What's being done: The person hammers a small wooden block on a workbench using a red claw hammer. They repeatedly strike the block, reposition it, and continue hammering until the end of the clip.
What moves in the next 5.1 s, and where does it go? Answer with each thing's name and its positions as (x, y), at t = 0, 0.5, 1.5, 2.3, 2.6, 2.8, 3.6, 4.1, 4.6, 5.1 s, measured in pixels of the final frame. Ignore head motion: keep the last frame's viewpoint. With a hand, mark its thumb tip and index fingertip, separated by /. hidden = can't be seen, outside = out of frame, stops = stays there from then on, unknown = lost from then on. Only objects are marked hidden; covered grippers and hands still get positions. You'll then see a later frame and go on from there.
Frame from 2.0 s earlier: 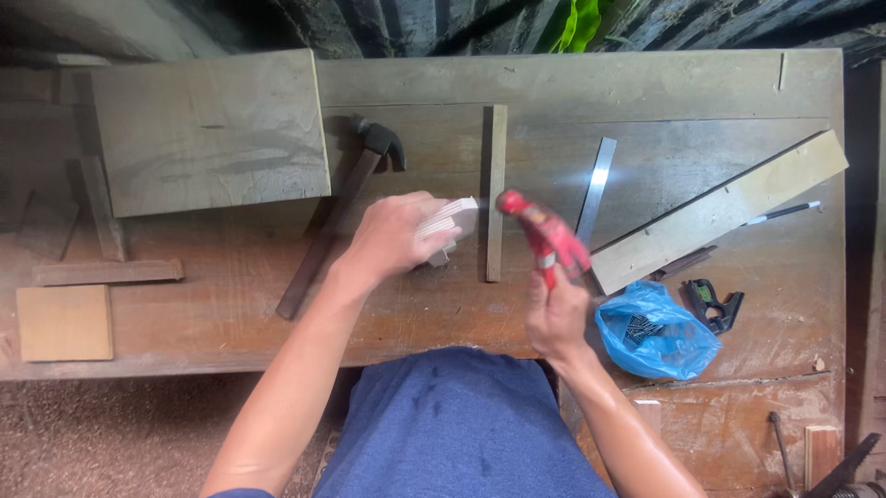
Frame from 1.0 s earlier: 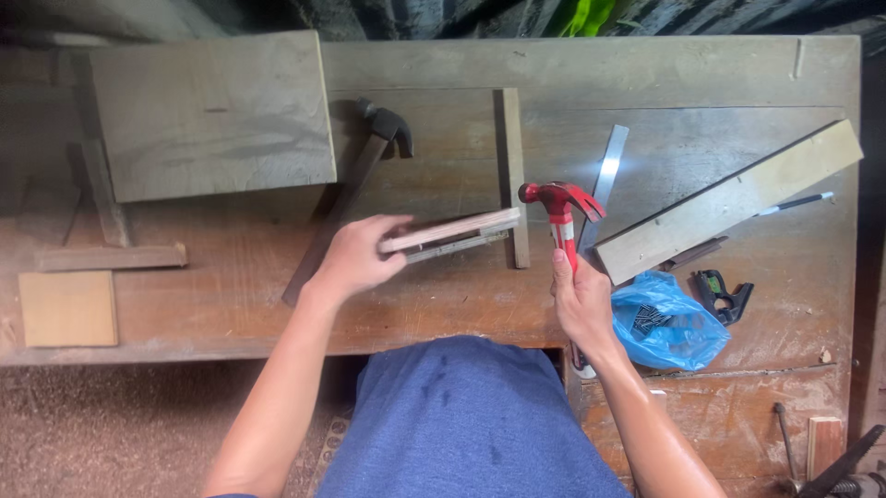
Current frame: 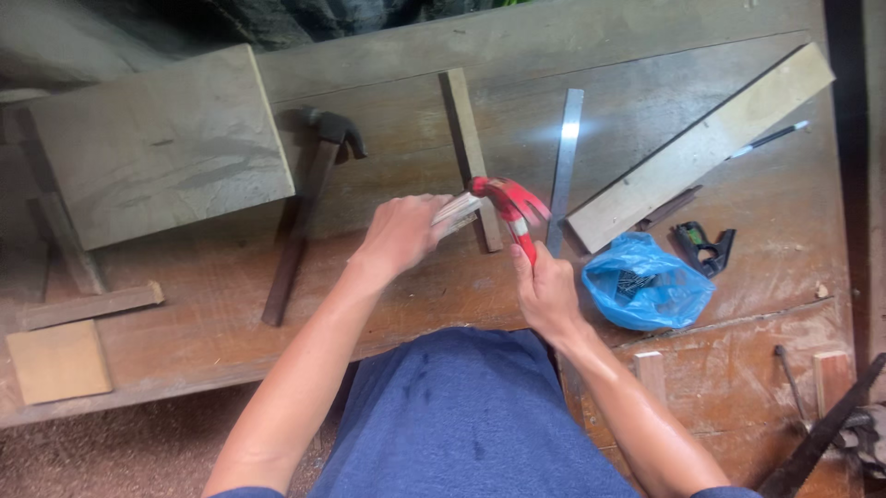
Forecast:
red claw hammer: (525, 242) (526, 233) (553, 227) (499, 249) (495, 252) (506, 242) (527, 199) (505, 197) (516, 197) (523, 211)
layered wooden block: (446, 217) (447, 213) (457, 218) (472, 206) (469, 206) (458, 217) (426, 184) (425, 189) (426, 202) (425, 200)
left hand: (451, 217)/(455, 200) (453, 216)/(452, 205) (447, 228)/(454, 205) (442, 223)/(444, 202) (441, 226)/(444, 206) (425, 230)/(432, 206) (440, 188)/(429, 180) (438, 199)/(427, 186) (439, 209)/(428, 199) (432, 207)/(424, 203)
right hand: (516, 248)/(523, 263) (518, 235)/(524, 250) (550, 227)/(541, 258) (501, 265)/(527, 272) (500, 266)/(527, 273) (511, 258)/(534, 270) (527, 186)/(523, 216) (492, 198)/(509, 224) (513, 189)/(524, 220) (526, 195)/(525, 231)

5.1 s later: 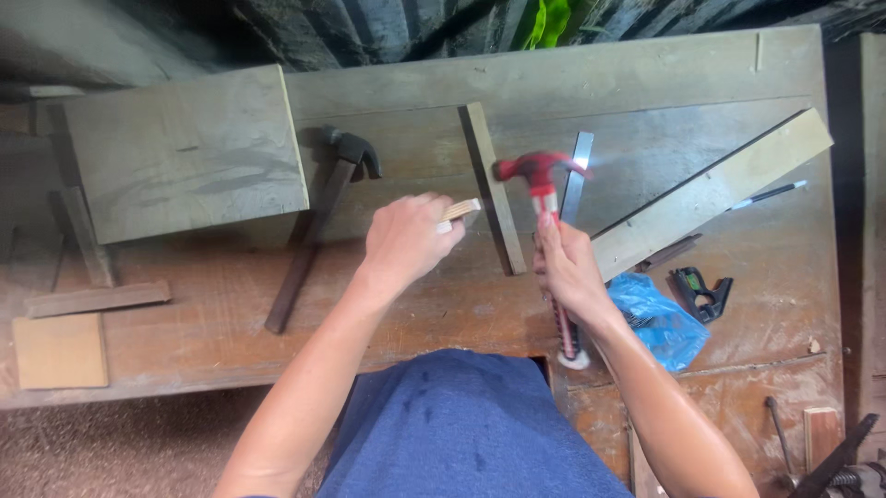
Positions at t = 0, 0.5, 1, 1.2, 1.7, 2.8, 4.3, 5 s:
red claw hammer: (551, 232) (542, 242) (540, 245) (545, 246) (530, 218) (515, 202) stops
layered wooden block: (453, 214) (450, 210) (447, 224) (449, 224) (439, 237) (443, 276) (458, 276) (450, 246)
folded sandpaper piece: (671, 252) (671, 252) (671, 252) (671, 252) (671, 252) (676, 248) (541, 246) (524, 231)
left hand: (460, 222)/(450, 217) (457, 222)/(445, 217) (451, 222)/(439, 216) (451, 225)/(438, 220) (442, 232)/(432, 222) (469, 242)/(468, 193) (452, 261)/(456, 227) (458, 271)/(466, 220)
right hand: (552, 217)/(548, 251) (527, 236)/(533, 270) (509, 245)/(516, 274) (512, 243)/(517, 277) (512, 225)/(520, 230) (653, 251)/(664, 258) (521, 255)/(524, 252) (516, 243)/(522, 229)

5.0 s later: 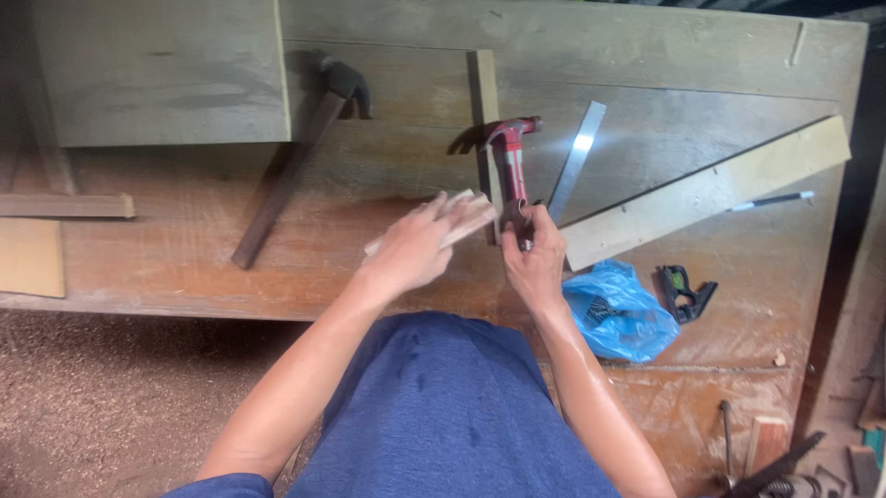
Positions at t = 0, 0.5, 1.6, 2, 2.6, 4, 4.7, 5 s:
layered wooden block: (440, 225) (424, 235) (425, 238) (425, 238) (423, 242) (421, 232) (419, 249) (420, 243)
folded sandpaper piece: (521, 225) (478, 209) (474, 236) (479, 230) (483, 232) (472, 226) (484, 229) (491, 228)
left hand: (445, 253)/(459, 200) (452, 246)/(455, 207) (464, 263)/(466, 199) (474, 254)/(463, 207) (447, 221)/(444, 207) (441, 217)/(445, 202) (437, 226)/(439, 211) (440, 225)/(438, 209)
right hand: (510, 230)/(517, 217) (493, 239)/(475, 197) (498, 244)/(476, 205) (503, 243)/(488, 204) (507, 248)/(488, 209) (486, 240)/(468, 207) (494, 246)/(474, 211) (500, 249)/(483, 211)

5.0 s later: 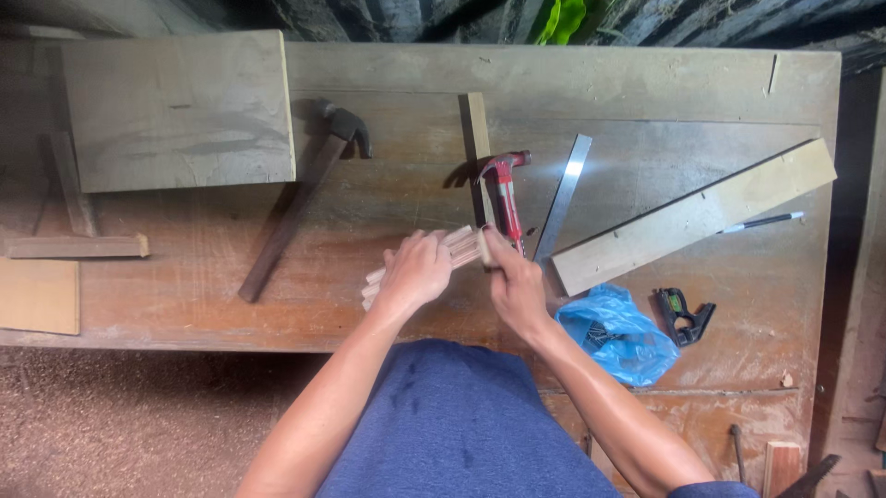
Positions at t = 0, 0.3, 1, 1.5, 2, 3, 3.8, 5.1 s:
layered wooden block: (422, 264) (423, 268) (421, 262) (421, 263) (421, 249) (433, 250) (422, 256) (445, 242)
folded sandpaper piece: (486, 246) (468, 274) (472, 252) (468, 239) (464, 224) (510, 221) (478, 240) (429, 281)
left hand: (441, 246)/(438, 231) (442, 245)/(442, 236) (437, 242)/(437, 230) (438, 245)/(438, 232) (418, 241)/(422, 229) (440, 235)/(442, 228) (435, 236)/(439, 229) (424, 282)/(422, 252)
right hand: (499, 267)/(481, 231) (495, 278)/(470, 242) (483, 274)/(478, 240) (475, 258)/(473, 225) (448, 242)/(459, 204) (508, 216)/(500, 190) (474, 245)/(485, 240) (453, 279)/(434, 247)

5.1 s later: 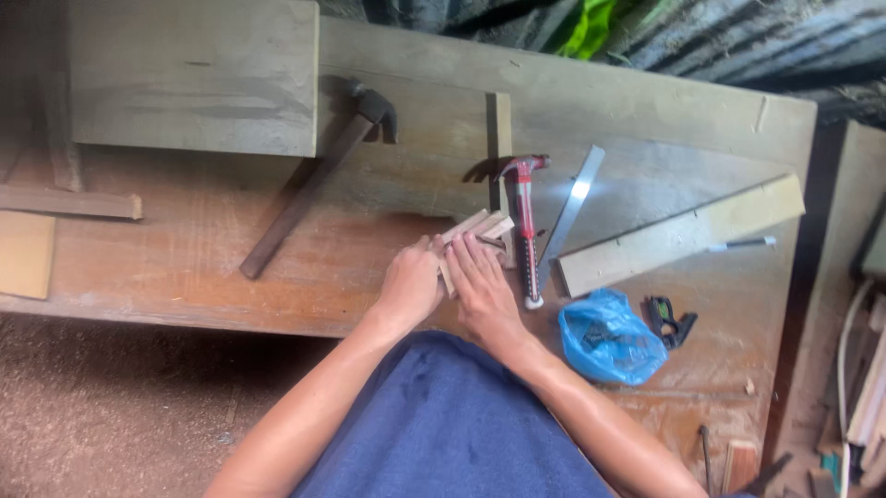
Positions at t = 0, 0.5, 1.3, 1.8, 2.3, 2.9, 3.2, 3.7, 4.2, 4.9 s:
layered wooden block: (464, 238) (466, 230) (468, 214) (456, 222) (463, 220) (460, 222) (451, 226) (466, 222) (471, 216) (456, 219)
folded sandpaper piece: (450, 274) (459, 268) (495, 227) (462, 240) (451, 255) (454, 239) (479, 197) (462, 226) (445, 255) (499, 187)
left hand: (440, 276)/(439, 246) (442, 262)/(456, 239) (442, 241)/(446, 235) (439, 249)/(446, 236) (436, 247)/(447, 228) (439, 249)/(446, 236) (437, 251)/(446, 237) stops
right hand: (472, 273)/(460, 240) (485, 272)/(479, 232) (509, 247)/(504, 206) (470, 245)/(452, 209) (476, 248)/(460, 209) (477, 241)/(459, 202) (478, 227)/(473, 194) (468, 245)/(451, 207) (461, 244)/(452, 206) (480, 230)/(475, 196)

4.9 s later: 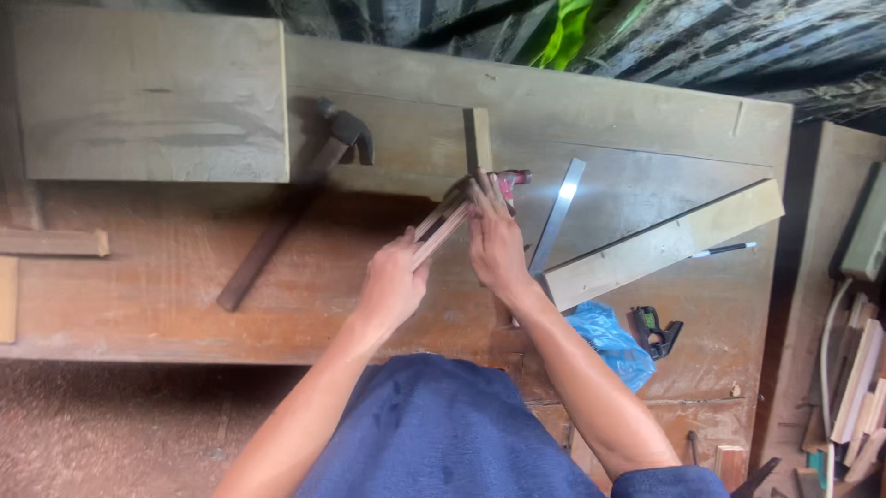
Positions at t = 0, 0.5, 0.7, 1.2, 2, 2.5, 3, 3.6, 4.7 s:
layered wooden block: (440, 227) (436, 232) (452, 222) (437, 231) (439, 237) (437, 213) (489, 210) (457, 223) (453, 217)
folded sandpaper piece: (483, 194) (464, 192) hidden hidden hidden hidden (452, 252) hidden hidden
left hand: (423, 266)/(428, 248) (424, 265)/(430, 248) (422, 267)/(430, 240) (424, 267)/(432, 246) (421, 274)/(426, 255) (468, 207)/(452, 191) (458, 235)/(457, 218) (451, 243)/(438, 226) (443, 249)/(432, 239)
right hand: (466, 238)/(459, 203) (457, 225)/(452, 195) (448, 237)/(437, 203) (451, 242)/(443, 208) (453, 257)/(443, 221) (505, 222)/(509, 196) (470, 237)/(457, 202) (456, 255)/(447, 215) (459, 241)/(445, 200)

